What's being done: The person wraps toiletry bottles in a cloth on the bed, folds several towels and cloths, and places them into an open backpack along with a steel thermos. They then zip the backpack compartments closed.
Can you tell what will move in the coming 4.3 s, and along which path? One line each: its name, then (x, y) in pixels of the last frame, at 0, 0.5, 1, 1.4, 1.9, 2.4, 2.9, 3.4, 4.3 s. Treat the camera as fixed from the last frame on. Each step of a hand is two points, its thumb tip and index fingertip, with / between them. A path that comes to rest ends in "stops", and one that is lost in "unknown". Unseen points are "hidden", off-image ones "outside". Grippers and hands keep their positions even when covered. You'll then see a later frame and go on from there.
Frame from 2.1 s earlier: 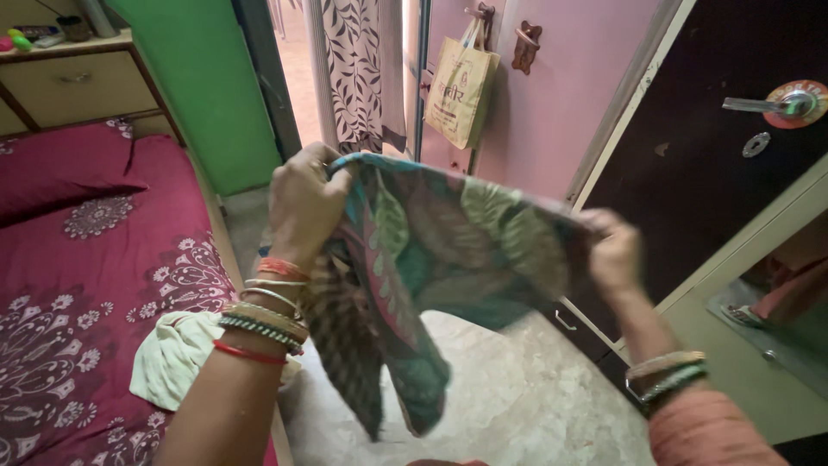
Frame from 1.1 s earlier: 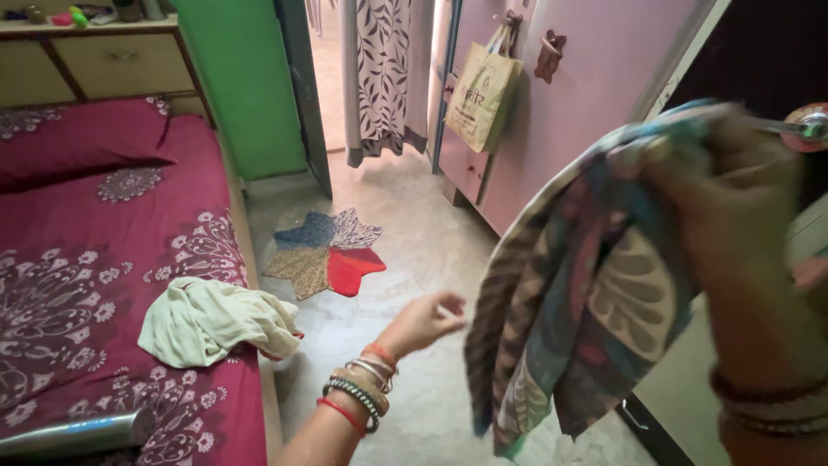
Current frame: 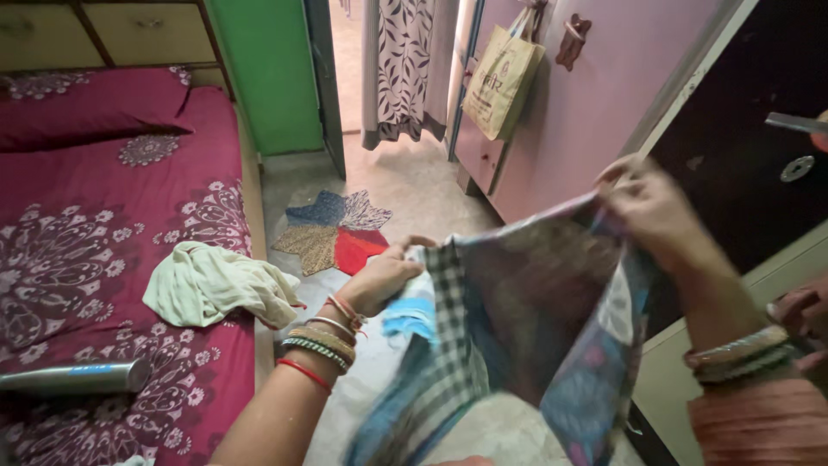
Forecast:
leaf-print and checked cloth: (530, 317) (449, 352) (475, 333) (529, 291) (483, 248) (471, 258) (446, 353) (259, 402) (32, 341)
left hand: (418, 272)/(431, 255) (438, 279)/(453, 277) (434, 319)/(432, 302) (337, 308)/(335, 299) (271, 160)/(266, 140) (443, 188)/(437, 182) (450, 271)/(453, 196) (222, 398)/(195, 340) (27, 418)/(36, 397)
right hand: (597, 191)/(594, 186) (459, 312)/(454, 274) (496, 258)/(489, 247) (629, 196)/(624, 184) (681, 204)/(671, 199) (518, 195)/(510, 189) (467, 245)/(467, 196) (325, 382)/(314, 361) (133, 353)/(111, 347)

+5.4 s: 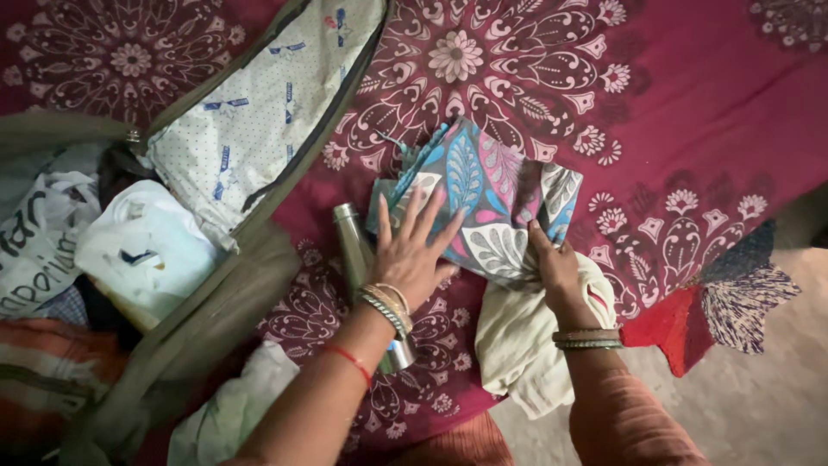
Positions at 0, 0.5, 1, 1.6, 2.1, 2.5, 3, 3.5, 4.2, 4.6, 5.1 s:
leaf-print and checked cloth: (481, 205) (478, 200) (483, 221) outside (21, 423) (43, 404) (49, 396) (70, 379) (46, 373) stops
steel thermos: (361, 272) (361, 272) (361, 272) (361, 272) (361, 272) (361, 272) (361, 272) (361, 272) (386, 278) (342, 276) (36, 371)
left hand: (451, 263)/(458, 202) (457, 261)/(432, 211) (380, 269)/(323, 249) outside outside (58, 406)/outside (104, 445)/(30, 370) (128, 412)/(42, 358) (235, 380)/(196, 329) (227, 385)/(178, 338) outside
right hand: (535, 230)/(533, 232) (524, 223)/(512, 226) (560, 278)/(549, 263) outside/(1, 417) (103, 451)/(128, 371) (153, 395)/(118, 337) (150, 422)/(106, 370) (151, 366)/(129, 359) (370, 326)/(402, 261) (324, 341)/(352, 273) (117, 355)/outside

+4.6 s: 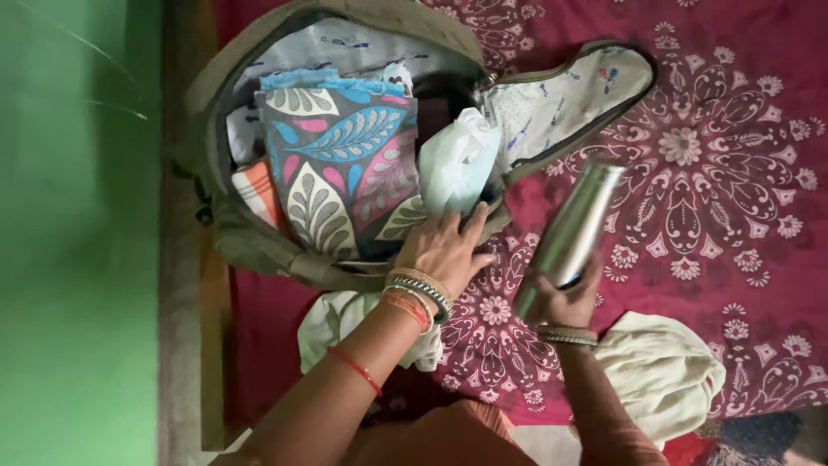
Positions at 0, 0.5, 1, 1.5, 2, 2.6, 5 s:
steel thermos: (569, 239) (412, 150) (352, 186) (361, 195) (365, 197) (362, 198) hidden
olive green backpack: (347, 153) (347, 153) (347, 153) (347, 153) (345, 177) (344, 168) (357, 180)
left hand: (491, 256)/(482, 199) (348, 201)/(252, 164) (349, 216)/(323, 166) (356, 220)/(329, 164) (354, 221)/(330, 167) (353, 220)/(327, 167) (317, 68)/(317, 68)
right hand: (534, 276)/(584, 242) (466, 179)/(457, 113) (392, 213)/(364, 154) (424, 164)/(432, 139) (557, 161)/(530, 173) (594, 132)/(610, 113) (397, 261)/(408, 262)

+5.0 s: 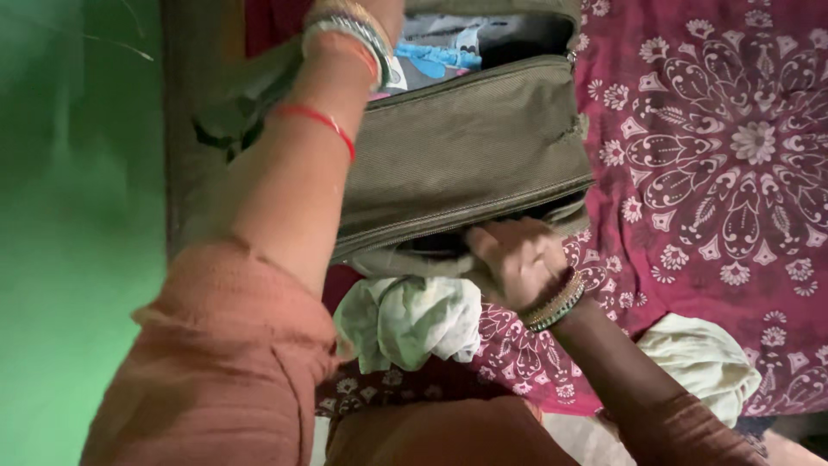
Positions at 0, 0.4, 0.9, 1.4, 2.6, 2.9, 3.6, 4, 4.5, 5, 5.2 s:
olive green backpack: (414, 149) (426, 172) (460, 219) (428, 208) (446, 231) (449, 230) (450, 230) (451, 233) (459, 231) (457, 222) (452, 220)
left hand: (386, 13)/(384, 13) (412, 98)/(413, 102) (472, 155)/(479, 118) (299, 217)/(257, 177) (529, 176)/(556, 102) (541, 191)/(546, 138) (549, 129)/(523, 125) (550, 124)/(520, 122) (553, 121)/(523, 120) (545, 134)/(518, 127) (543, 141)/(517, 131)
right hand: (467, 246)/(479, 249) (467, 262)/(475, 248) (479, 319)/(498, 305) (453, 237)/(410, 200) (616, 169)/(644, 148) (617, 185)/(622, 178) (614, 177)/(609, 197) (618, 185)/(612, 200) (616, 181)/(607, 199) (629, 185)/(624, 191) (622, 185)/(617, 187)

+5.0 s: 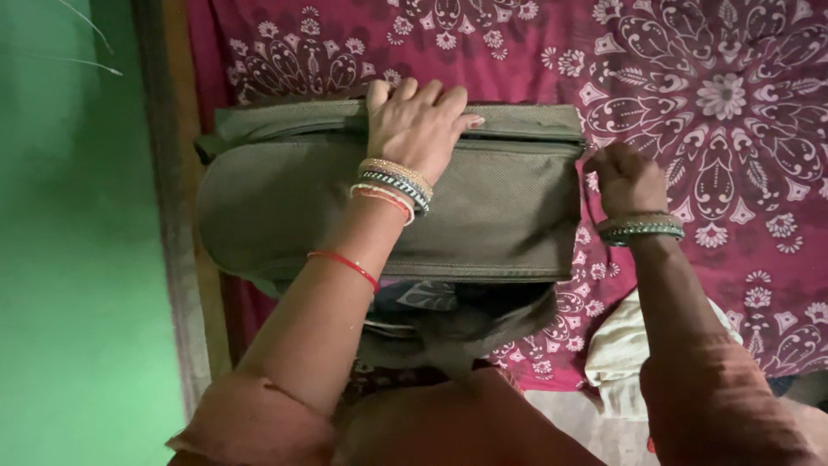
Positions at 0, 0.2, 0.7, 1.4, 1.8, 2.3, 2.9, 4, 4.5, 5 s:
olive green backpack: (395, 223) (395, 220) (393, 218) (391, 221) (392, 217) (380, 214) (373, 219) (377, 204) stops
left hand: (477, 115)/(449, 111) (477, 123)/(449, 115) (516, 129)/(475, 119) (512, 117)/(473, 113) (507, 124)/(472, 107) (544, 157)/(512, 135) (565, 126)/(547, 151) (572, 149)/(543, 153) (564, 143)/(546, 151) (562, 142)/(551, 145)
right hand: (596, 153)/(595, 159) (594, 151)/(592, 154) (588, 153)/(587, 162) (579, 143)/(576, 154) (592, 145)/(589, 153) (590, 162)/(584, 164) (581, 169)/(573, 170) (559, 167)/(575, 128) (564, 154)/(576, 132) (561, 140)/(574, 145)

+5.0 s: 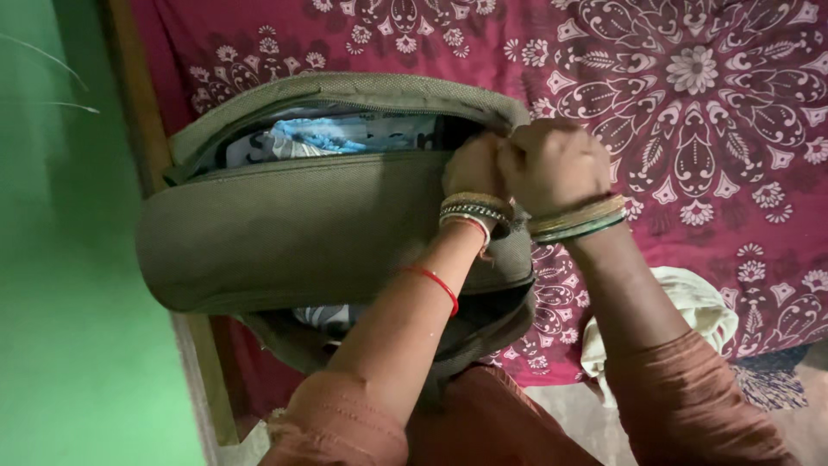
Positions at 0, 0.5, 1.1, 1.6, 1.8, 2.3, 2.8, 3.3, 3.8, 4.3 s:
olive green backpack: (339, 227) (337, 229) (332, 228) (333, 229) (335, 233) (340, 243) (337, 268) (317, 264) (296, 280) (291, 290)
left hand: (514, 144)/(505, 147) (517, 154)/(496, 155) (507, 151)/(490, 149) (501, 151)/(490, 162) (480, 157)/(470, 169) (432, 165)/(419, 177) (369, 177)/(366, 176) (370, 178)/(361, 187) (341, 191)/(339, 209) (255, 202)/(261, 211)
right hand: (509, 145)/(522, 149) (527, 165)/(526, 125) (526, 159)/(518, 141) (530, 158)/(524, 140) (529, 158)/(527, 145) (527, 156)/(529, 143) (510, 173)/(516, 143) (360, 193)/(352, 175) stops

